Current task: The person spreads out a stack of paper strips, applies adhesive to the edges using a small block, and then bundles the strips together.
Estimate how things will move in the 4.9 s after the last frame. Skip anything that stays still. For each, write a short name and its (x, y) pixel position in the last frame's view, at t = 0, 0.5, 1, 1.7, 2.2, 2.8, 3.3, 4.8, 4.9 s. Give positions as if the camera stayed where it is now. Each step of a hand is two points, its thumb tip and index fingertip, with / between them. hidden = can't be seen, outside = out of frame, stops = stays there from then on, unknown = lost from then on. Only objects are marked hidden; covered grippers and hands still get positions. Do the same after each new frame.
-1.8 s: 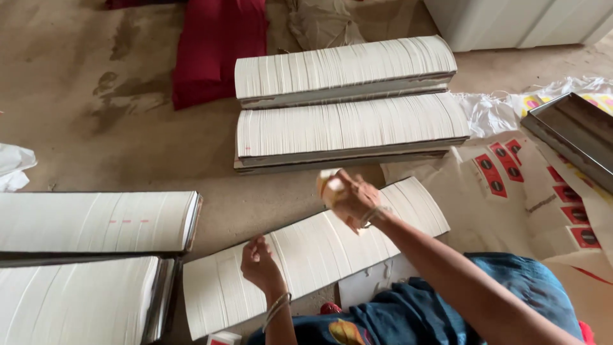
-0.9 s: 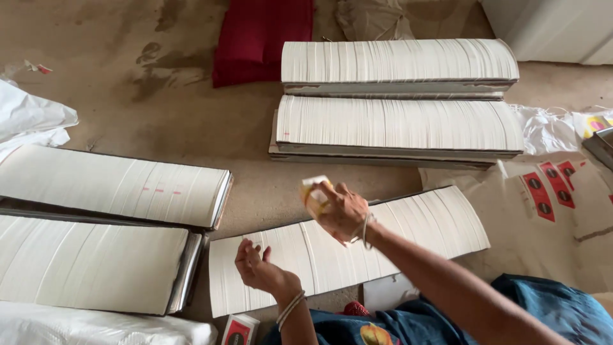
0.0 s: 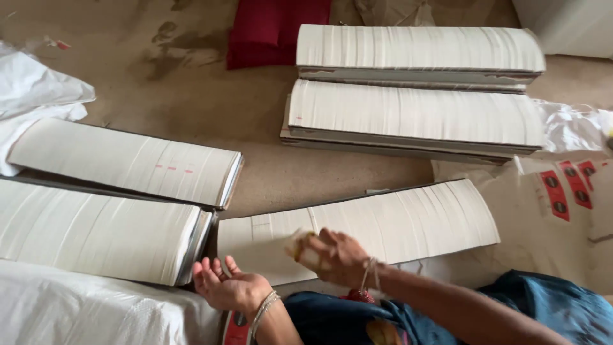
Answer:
small rubber-banded paper block: (305, 249) (253, 219) (249, 260) (276, 206) (291, 217) (522, 173) (490, 199) (558, 259) (558, 259)
long metal tray of paper strips: (359, 234) (359, 234) (359, 234) (359, 234) (359, 234) (359, 234) (359, 234) (387, 236) (389, 238)
left hand: (201, 270)/(196, 268) (183, 286)/(180, 280) (185, 284)/(185, 275) (211, 249)/(214, 242) (254, 225)/(252, 218) (342, 244)/(331, 217) (436, 214)/(431, 190) (481, 204)/(472, 193) (479, 212)/(472, 194)
right hand: (314, 263)/(290, 248) (267, 255)/(249, 230) (261, 272)/(232, 261) (277, 213)/(266, 188) (302, 238)/(286, 212) (504, 199)/(534, 174) (500, 221)/(507, 186) (465, 273)/(462, 257) (471, 274)/(475, 259)

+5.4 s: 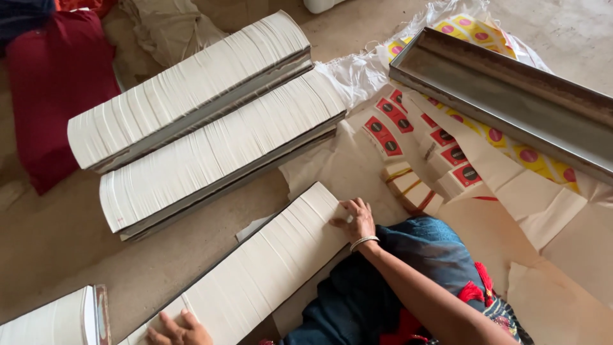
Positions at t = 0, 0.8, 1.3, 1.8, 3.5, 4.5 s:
long metal tray of paper strips: (239, 286) (244, 295) (249, 294) (163, 268) (25, 290) (25, 290)
left hand: (184, 308)/(161, 313) outside outside (23, 307)/outside unknown
right hand: (331, 222)/(341, 203) (336, 212)/(351, 202) (333, 209)/(349, 207) (301, 207)/(315, 206) (86, 339)/(87, 322) (371, 86)/(385, 80)

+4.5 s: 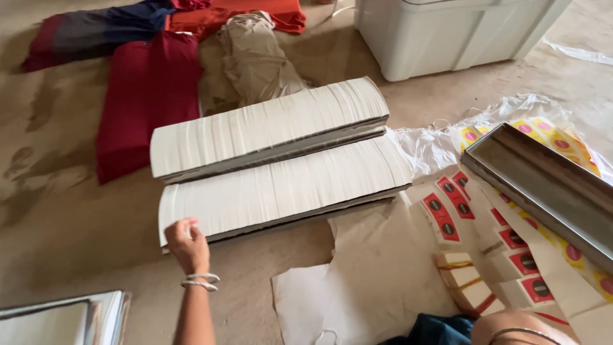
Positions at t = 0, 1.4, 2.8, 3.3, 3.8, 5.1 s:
long metal tray of paper strips: (289, 191) (313, 299) (303, 312) (291, 311) (287, 311) (306, 333)
left hand: (193, 228)/(193, 224) (188, 287)/(162, 304) unknown
right hand: (451, 171)/(463, 166) (428, 261)/(444, 245) (435, 232)/(436, 240) (459, 248)/(454, 237) (451, 244)/(437, 242) (343, 279)/(349, 248)

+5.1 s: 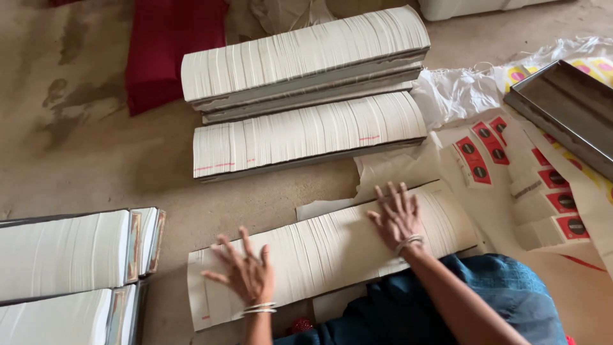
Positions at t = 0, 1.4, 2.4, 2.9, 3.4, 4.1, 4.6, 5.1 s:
left hand: (215, 264)/(216, 236) (228, 236)/(223, 229) (33, 336)/(46, 325) (63, 308)/(73, 299) (147, 260)/(153, 254) (288, 232)/(269, 213) (331, 247)/(323, 220) (353, 253)/(354, 228)
right hand: (366, 215)/(375, 187) (284, 262)/(285, 232) (217, 287)/(214, 254) (194, 301)/(186, 268) (237, 277)/(241, 241) (340, 244)/(338, 217) (350, 247)/(347, 220) (404, 227)/(407, 199)

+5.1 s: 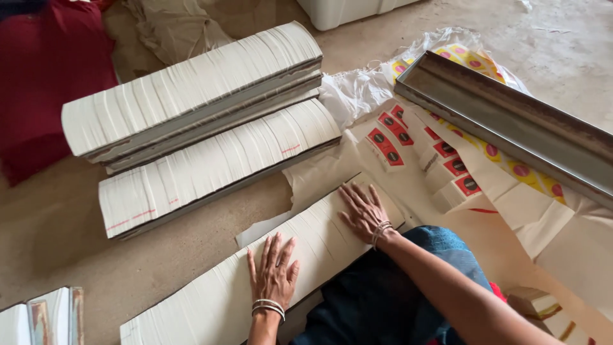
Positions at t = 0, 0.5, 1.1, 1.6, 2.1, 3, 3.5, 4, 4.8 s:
small rubber-banded paper block: (546, 316) (546, 316) (546, 316) (551, 318) (556, 319) (389, 194) (359, 181) (340, 214) (284, 244)
left hand: (296, 260)/(291, 237) (296, 259)/(291, 237) (294, 261)/(288, 237) (294, 266)/(283, 241) (299, 319)/(302, 291) (169, 327)/(142, 341) (140, 328)/outside (134, 330)/outside (122, 335)/(119, 339)
right hand: (338, 222)/(335, 196) (341, 216)/(338, 190) (353, 206)/(354, 181) (419, 200)/(417, 198) (530, 307)/(541, 265) (380, 211)/(380, 181) (359, 188)/(360, 156) (358, 232)/(340, 189) (304, 244)/(288, 209)

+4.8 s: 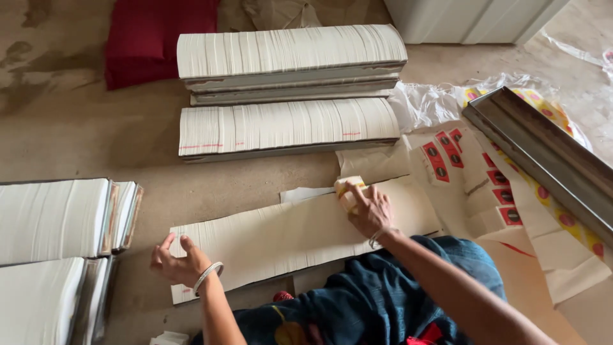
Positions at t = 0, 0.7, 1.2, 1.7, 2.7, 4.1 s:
small rubber-banded paper block: (351, 196) (339, 204) (307, 204) (284, 192) (199, 250) (190, 213)
left hand: (182, 236)/(172, 241) (179, 237)/(170, 242) (174, 236)/(166, 239) (168, 242)/(161, 239) (101, 276)/(98, 270) (111, 277)/(104, 272)
right hand: (349, 215)/(345, 180) (339, 223)/(342, 192) (313, 221)/(303, 210) (288, 211)/(289, 180) (222, 258)/(194, 243) (197, 212)/(182, 186)

